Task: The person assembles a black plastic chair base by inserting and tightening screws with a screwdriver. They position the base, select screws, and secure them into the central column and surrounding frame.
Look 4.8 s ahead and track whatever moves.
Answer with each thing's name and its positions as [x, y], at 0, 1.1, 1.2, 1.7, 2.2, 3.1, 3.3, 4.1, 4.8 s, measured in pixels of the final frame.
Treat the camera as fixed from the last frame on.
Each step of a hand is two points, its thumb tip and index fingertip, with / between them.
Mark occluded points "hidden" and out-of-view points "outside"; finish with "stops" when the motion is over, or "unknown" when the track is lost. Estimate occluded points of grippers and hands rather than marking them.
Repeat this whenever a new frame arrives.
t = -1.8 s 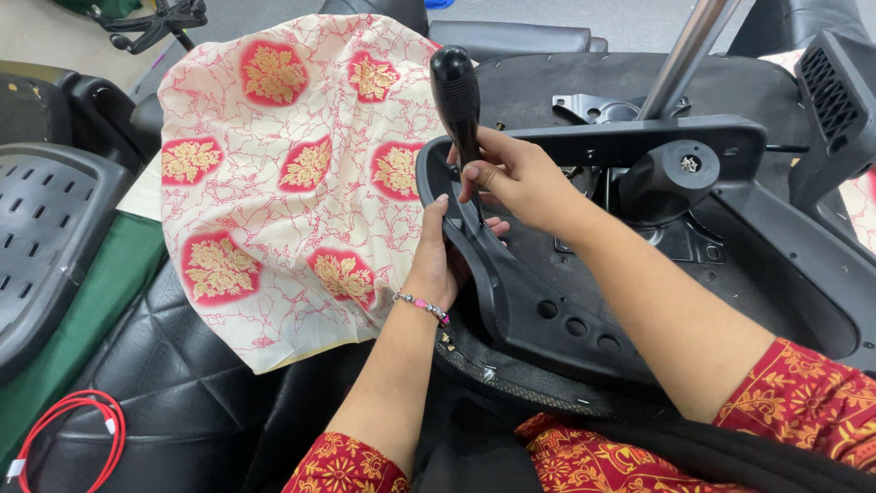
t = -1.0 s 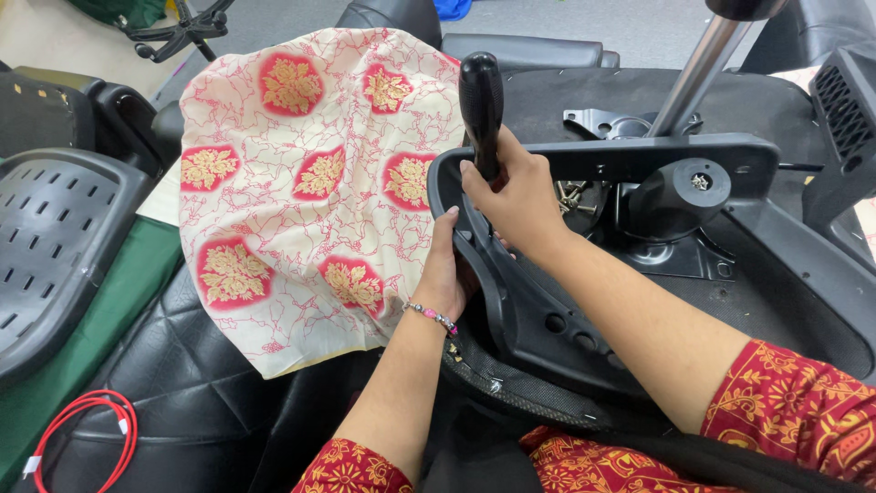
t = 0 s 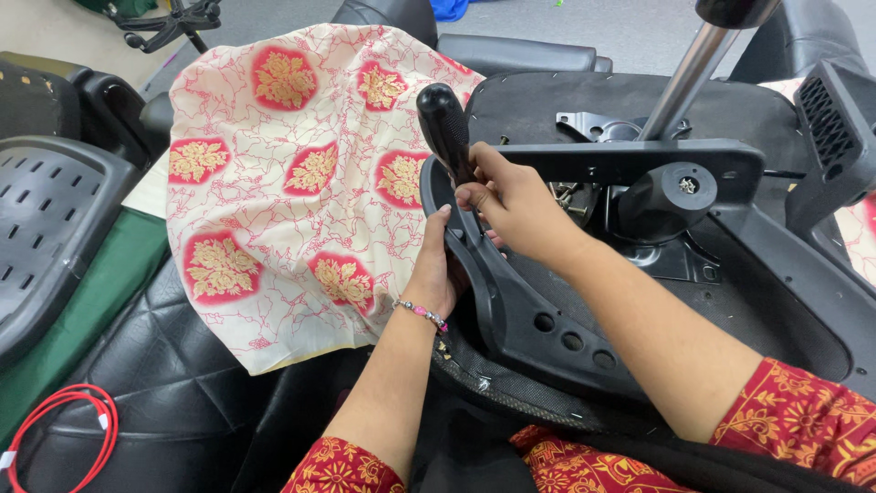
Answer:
black-handled screwdriver: [456, 153] [463, 135] [469, 131] [516, 139] [488, 130] [434, 128] [437, 123] [487, 141] [637, 253]
left hand: [444, 203]/[484, 213] [441, 201]/[483, 220] [441, 202]/[481, 219] [438, 203]/[479, 217] [442, 206]/[479, 217] [437, 203]/[476, 215] [439, 204]/[479, 215] [435, 199]/[470, 199] [429, 204]/[463, 214]
right hand: [469, 195]/[475, 182] [438, 177]/[454, 177] [435, 177]/[448, 189] [470, 153]/[492, 180] [457, 141]/[462, 163] [407, 159]/[412, 175] [415, 145]/[419, 156] [450, 143]/[451, 159] [572, 239]/[570, 223]

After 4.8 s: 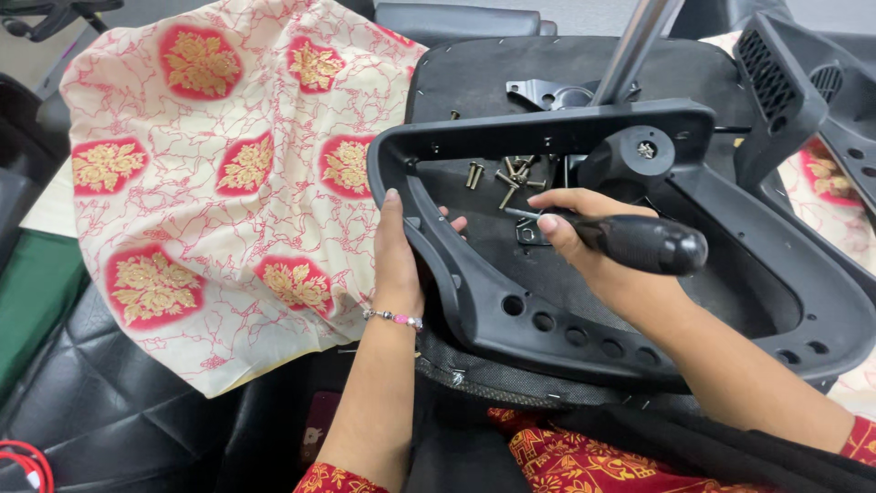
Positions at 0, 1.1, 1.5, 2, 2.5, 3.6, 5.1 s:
black-handled screwdriver: [609, 236] [650, 244] [690, 255] [870, 243] [821, 231] [811, 240] [800, 239]
black plastic armrest frame: [561, 130] [569, 133] [566, 131] [609, 141] [584, 126] stops
left hand: [389, 199]/[427, 205] [492, 221]/[456, 165] [491, 207]/[451, 169] [632, 174]/[612, 147] [697, 163]/[690, 138] [685, 141]/[685, 132] [674, 142]/[666, 145]
right hand: [542, 227]/[539, 208] [586, 224]/[611, 217] [619, 224]/[639, 223] [845, 184]/[787, 152] [762, 186]/[764, 162] [756, 194]/[751, 175] [749, 191]/[751, 175]

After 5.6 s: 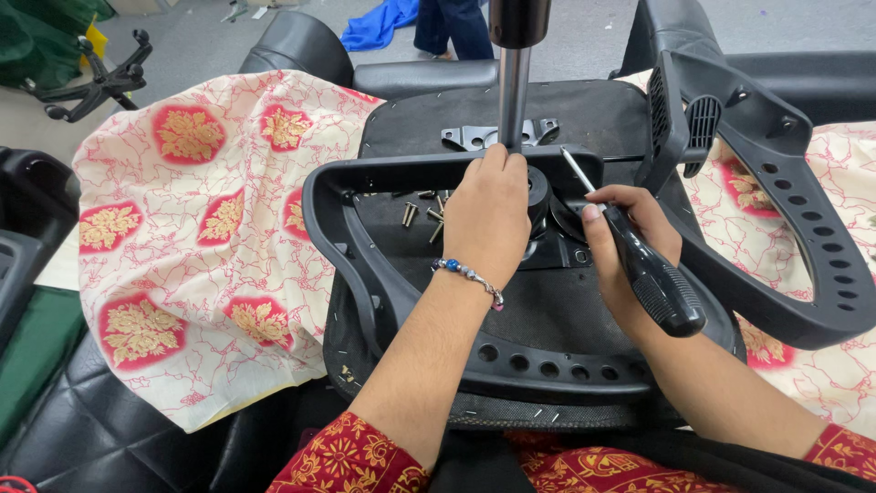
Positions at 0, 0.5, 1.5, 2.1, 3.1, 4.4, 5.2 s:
black-handled screwdriver: [637, 253] [645, 258] [748, 254] [826, 237] [682, 276] [622, 277] [622, 277]
small metal screw: hidden hidden [509, 254] [596, 242] [588, 225] [589, 227] [586, 217]
left hand: [513, 199]/[516, 178] [523, 182]/[515, 175] [514, 251]/[512, 258] [598, 240]/[596, 241] [585, 222]/[589, 230] [586, 223]/[579, 228] [582, 216]/[586, 224]
right hand: [588, 212]/[594, 200] [600, 210]/[607, 201] [695, 194]/[685, 194] [752, 188]/[747, 188] [626, 253]/[626, 224] [596, 279]/[587, 247] [596, 224]/[594, 210]

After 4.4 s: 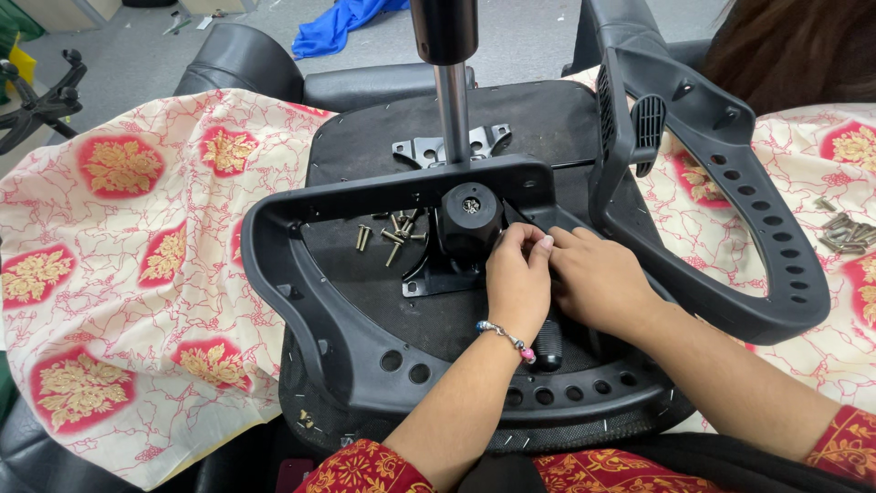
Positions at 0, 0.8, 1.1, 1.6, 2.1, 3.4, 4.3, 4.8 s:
small metal screw: [550, 240] [546, 229] [553, 231] [560, 227] [573, 220] hidden hidden hidden
left hand: [547, 236]/[540, 240] [543, 228]/[548, 235] [546, 226]/[550, 235] [551, 213]/[529, 211] [551, 210]/[516, 204] [536, 218]/[529, 209] [546, 227]/[525, 207] [549, 238]/[524, 208]
right hand: [563, 290]/[551, 259] [556, 238]/[552, 222] [563, 236]/[560, 225] [567, 233]/[571, 224] [578, 226]/[582, 221] [553, 223]/[555, 218] [576, 202]/[578, 196] [554, 233]/[557, 224]

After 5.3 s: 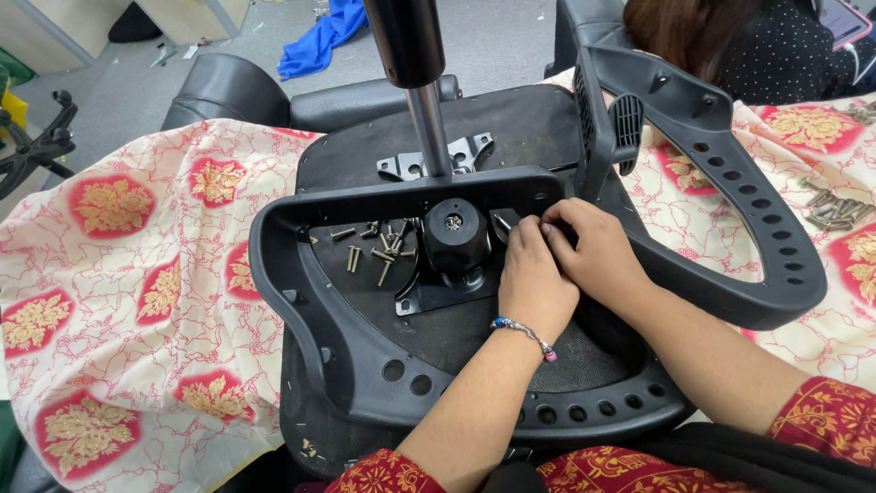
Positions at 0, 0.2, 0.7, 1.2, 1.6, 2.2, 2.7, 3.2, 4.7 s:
black-handled screwdriver: [589, 315] [589, 315] [571, 353] [532, 326] [520, 328] [523, 340] [534, 328] [564, 313] [574, 312]
left hand: [562, 263]/[540, 227] [569, 274]/[537, 218] [561, 296]/[529, 243] [539, 294]/[530, 274] [529, 277]/[526, 262] [525, 273]/[525, 262] [541, 257]/[535, 249] [542, 244]/[546, 242] [538, 232]/[527, 257]

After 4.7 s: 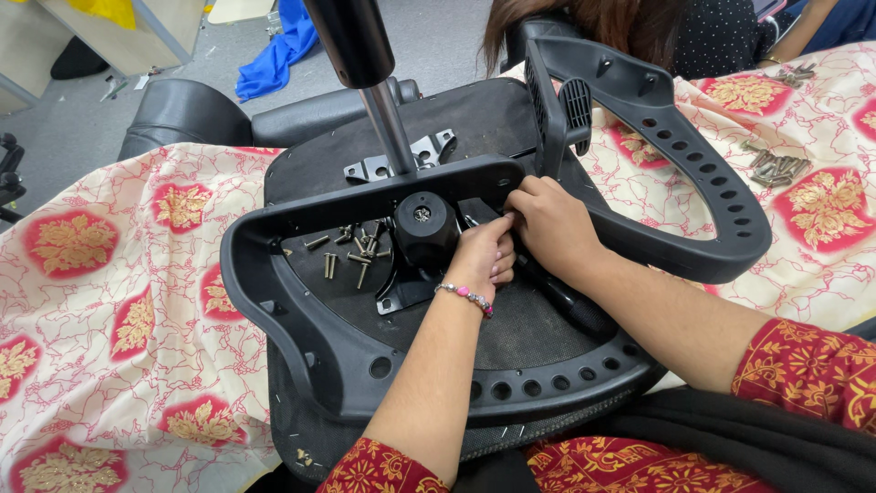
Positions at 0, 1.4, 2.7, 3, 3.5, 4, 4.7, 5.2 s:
left hand: [509, 213]/[501, 238] [505, 217]/[498, 237] [503, 219]/[518, 223] [503, 220]/[518, 224] [500, 215]/[512, 227] stops

